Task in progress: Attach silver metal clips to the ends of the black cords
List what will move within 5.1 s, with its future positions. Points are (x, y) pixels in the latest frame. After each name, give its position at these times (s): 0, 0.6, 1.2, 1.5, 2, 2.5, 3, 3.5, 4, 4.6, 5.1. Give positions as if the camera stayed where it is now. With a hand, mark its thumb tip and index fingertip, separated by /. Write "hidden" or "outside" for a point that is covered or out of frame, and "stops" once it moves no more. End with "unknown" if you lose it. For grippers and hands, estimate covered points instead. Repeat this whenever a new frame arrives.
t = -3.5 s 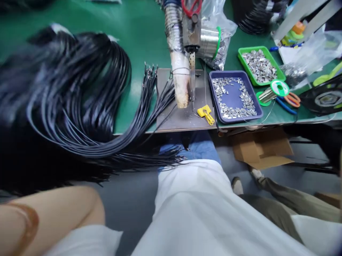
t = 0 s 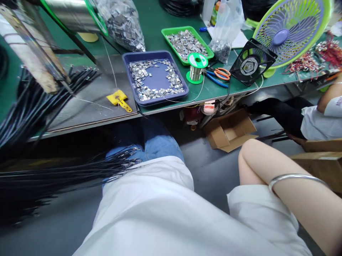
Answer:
black cord with connector end: hidden hidden hidden hidden (17, 106) (75, 112) (60, 112) (72, 113) (62, 113) (62, 121) (62, 113)
small silver metal clip: hidden hidden hidden hidden hidden hidden hidden (83, 92) (80, 105) (81, 116) (75, 108)
thin silver solder wire: (95, 104) (95, 104) (95, 104) (103, 104) (118, 104) hidden hidden hidden hidden hidden (88, 102)

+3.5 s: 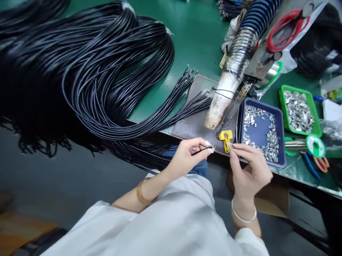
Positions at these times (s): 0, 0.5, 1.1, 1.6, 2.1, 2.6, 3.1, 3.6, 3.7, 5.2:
black cord with connector end: (203, 145) (203, 147) (202, 156) (200, 144) (203, 141) (204, 137) (204, 137) (204, 136) (204, 137) (203, 144)
small silver metal clip: (229, 144) (216, 147) (216, 161) (212, 148) (216, 142) (217, 139) (217, 138) (217, 137) (217, 138) (216, 143)
thin silver solder wire: hidden hidden hidden (222, 149) (220, 147) (221, 143) stops
left hand: (215, 151)/(212, 151) (219, 156)/(210, 164) (216, 162)/(213, 165) (213, 150)/(210, 152) (215, 145)/(216, 146) (216, 140)/(217, 139) (215, 140)/(217, 140) (215, 141)/(218, 141) (215, 141)/(218, 141) (218, 148)/(215, 151)
right hand: (233, 154)/(233, 153) (217, 152)/(216, 150) (218, 156)/(217, 156) (223, 154)/(223, 152) (219, 151)/(219, 153) (220, 146)/(221, 148) stops

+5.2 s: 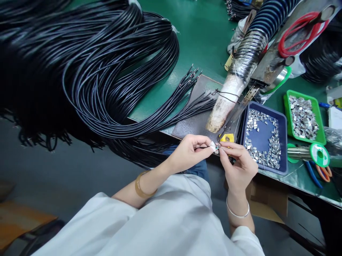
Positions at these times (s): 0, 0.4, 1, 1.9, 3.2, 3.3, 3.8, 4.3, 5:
black cord with connector end: (204, 146) (202, 147) (203, 149) (202, 148) (203, 138) (201, 140) (204, 151) (200, 153) (201, 145)
thin silver solder wire: (222, 148) (224, 149) (217, 155) (223, 150) (221, 144) (220, 145) (234, 140) (234, 144) (222, 149)
left hand: (219, 152)/(215, 154) (216, 149)/(216, 153) (215, 152)/(216, 153) (215, 149)/(213, 155) (215, 140)/(220, 145) (215, 141)/(219, 145) (214, 152)/(215, 154) (210, 154)/(214, 158) (214, 146)/(217, 148)
right hand: (221, 151)/(222, 151) (224, 153)/(225, 153) (218, 158)/(219, 159) (223, 153)/(223, 153) (219, 147)/(220, 149) (219, 148)/(219, 151) (223, 149)/(225, 151) (215, 156)/(216, 156) (224, 151)/(225, 151)

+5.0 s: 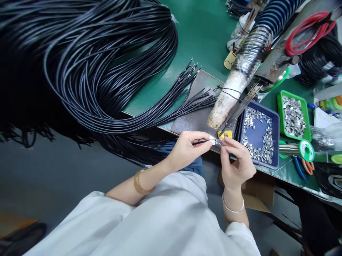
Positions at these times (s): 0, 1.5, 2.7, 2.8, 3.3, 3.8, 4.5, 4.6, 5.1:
black cord with connector end: (201, 142) (188, 158) hidden hidden hidden hidden hidden hidden hidden
black cord with connector end: hidden hidden (180, 119) (215, 168) (202, 144) (204, 149) (204, 146) (204, 145) (203, 141)
small silver metal clip: hidden hidden hidden hidden (223, 144) (215, 154) (217, 152) (217, 148) (218, 142)
thin silver solder wire: (222, 146) hidden (254, 142) (260, 154) hidden hidden hidden hidden hidden
left hand: (215, 143)/(217, 145) (196, 160)/(198, 158) (187, 138)/(193, 115) (219, 187)/(226, 169) (215, 146)/(210, 149) (219, 154)/(210, 158) (216, 153)/(214, 155) (216, 149)/(215, 151) (216, 146)/(215, 147)

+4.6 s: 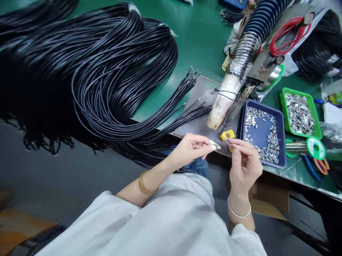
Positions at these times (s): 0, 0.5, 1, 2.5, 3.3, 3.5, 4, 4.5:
small silver metal clip: (218, 147) (218, 142) (218, 141) (219, 138) (220, 139) (220, 137) stops
left hand: (217, 149)/(216, 151) (217, 145)/(216, 147) (217, 141)/(218, 144) (218, 142)/(220, 142) (218, 141)/(218, 143) stops
right hand: (232, 149)/(231, 146) (226, 150)/(225, 151) (220, 148)/(222, 151) (221, 144)/(221, 144) (222, 145)/(222, 144) (221, 143)/(222, 143) stops

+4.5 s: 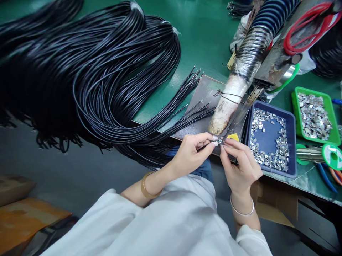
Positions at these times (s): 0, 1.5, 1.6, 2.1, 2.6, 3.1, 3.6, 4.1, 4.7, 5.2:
black cord with connector end: (205, 144) (205, 145) (205, 145) (205, 147) (206, 153) (205, 151) (205, 146) stops
small silver metal clip: (221, 141) (221, 141) (221, 141) (222, 143) (222, 149) (221, 147) (221, 142) stops
thin silver solder wire: (224, 145) (225, 145) (225, 145) (225, 148) (240, 143) (240, 147) (225, 147) stops
left hand: (219, 145)/(219, 147) (220, 145)/(220, 147) (220, 145)/(220, 148) (218, 147)/(219, 149) (215, 154)/(221, 154) (214, 150)/(218, 151) (218, 145)/(221, 144) (217, 148)/(220, 148) (219, 144)/(221, 147) (216, 146)/(219, 148)
right hand: (222, 149)/(222, 148) (223, 149)/(223, 151) (224, 149)/(223, 151) (223, 151)/(223, 153) (219, 156)/(220, 156) (239, 158)/(244, 153) (224, 151)/(227, 152) (223, 154)/(226, 157) (225, 151)/(226, 151) (224, 153)/(226, 156)

